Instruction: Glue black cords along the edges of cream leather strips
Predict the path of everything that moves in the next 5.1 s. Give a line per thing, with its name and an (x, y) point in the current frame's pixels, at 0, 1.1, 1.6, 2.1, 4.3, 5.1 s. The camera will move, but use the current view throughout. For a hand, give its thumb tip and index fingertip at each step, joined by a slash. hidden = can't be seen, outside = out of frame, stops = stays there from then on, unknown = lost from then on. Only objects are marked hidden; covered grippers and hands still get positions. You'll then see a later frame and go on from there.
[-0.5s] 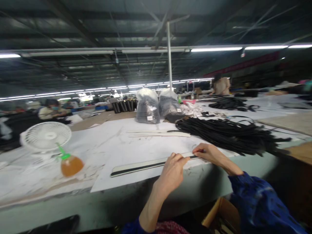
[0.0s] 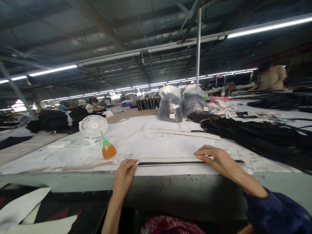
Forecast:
cream leather strip with black cord: (190, 162) (193, 161) (183, 162) (185, 165) hidden hidden
cream leather strip: (188, 135) (188, 135) (188, 135) (188, 135) (171, 141) (182, 164)
left hand: (136, 164)/(138, 161) (136, 162)/(136, 157) (140, 166)/(140, 165) (143, 166)/(140, 165) (138, 158)/(140, 153) (140, 154)/(143, 156)
right hand: (198, 155)/(194, 156) (145, 164)/(147, 169) (146, 165)/(146, 158) (194, 166)/(192, 160) (176, 142)/(174, 143) (180, 166)/(178, 163)

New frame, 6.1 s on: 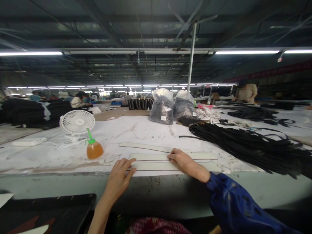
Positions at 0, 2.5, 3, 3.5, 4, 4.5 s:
cream leather strip: (178, 166) (145, 176) stops
cream leather strip: (171, 157) (141, 170) stops
cream leather strip with brown back: hidden outside (14, 214) outside (62, 227) (143, 232)
left hand: (135, 166)/(136, 161) (22, 229)/outside outside unknown

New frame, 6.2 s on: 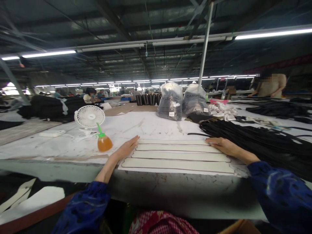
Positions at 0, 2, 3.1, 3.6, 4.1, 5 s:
amber glue bottle with green nozzle: (104, 143) (104, 143) (107, 143) (141, 144) (182, 145) (153, 149)
cream leather strip: (177, 156) (183, 156) (174, 160) stops
left hand: (138, 143)/(140, 139) (136, 158)/(138, 156) (114, 136)/(103, 135) (140, 139)/(134, 132) (142, 147)/(140, 139) (130, 161)/(132, 159)
right hand: (213, 145)/(207, 142) (225, 157)/(218, 150) unknown

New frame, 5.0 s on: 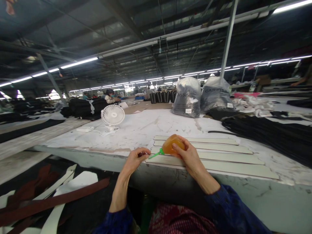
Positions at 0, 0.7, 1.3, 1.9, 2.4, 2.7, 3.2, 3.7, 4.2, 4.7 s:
amber glue bottle with green nozzle: (172, 146) (168, 146) (176, 148) (193, 149) (215, 151) (229, 153) (264, 159) (308, 167) outside outside
right hand: (173, 143)/(175, 136) (167, 146)/(171, 136) (175, 148)/(179, 137) (192, 150)/(194, 138) (214, 151)/(215, 140) (230, 154)/(230, 142) (264, 159)/(260, 146) (306, 166)/(301, 152) outside outside

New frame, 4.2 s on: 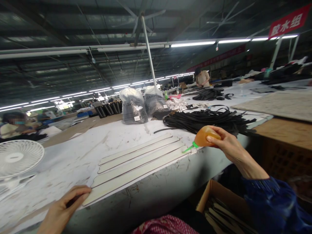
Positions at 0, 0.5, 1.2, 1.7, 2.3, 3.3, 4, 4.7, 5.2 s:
amber glue bottle with green nozzle: (206, 136) (211, 135) (129, 148) (114, 158) (125, 153) (152, 143) (171, 137) (191, 131) (199, 129)
left hand: (90, 195)/(90, 192) (89, 194)/(90, 193) (89, 179)/(90, 177) (95, 179)/(96, 175) (95, 180)/(96, 175) (96, 180)/(96, 175) (98, 179)/(95, 175) (97, 180)/(97, 176) (97, 177)/(97, 180)
right hand: (205, 136)/(205, 127) (210, 134)/(210, 127) (127, 147)/(134, 138) (108, 160)/(118, 147) (121, 155)/(128, 143) (149, 144)/(153, 136) (168, 137)/(170, 130) (189, 130)/(191, 124) (197, 128)/(199, 121)

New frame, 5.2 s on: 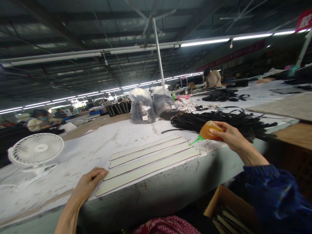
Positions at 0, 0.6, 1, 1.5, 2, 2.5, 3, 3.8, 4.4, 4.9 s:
amber glue bottle with green nozzle: (210, 131) (146, 131) (124, 145) (127, 143) (128, 143) (139, 139) (150, 136) (167, 132) (180, 130) (191, 128)
left hand: (108, 171)/(108, 174) (107, 163)/(109, 162) (108, 165)/(112, 163) (108, 166)/(112, 164) (109, 166)/(113, 164) stops
right hand: (208, 130)/(210, 123) (144, 128)/(144, 127) (121, 142)/(125, 139) (122, 141)/(126, 139) (124, 141)/(129, 137) (135, 137)/(139, 135) (147, 134)/(150, 131) (165, 130)/(166, 128) (178, 128)/(179, 126) (189, 126)/(189, 125)

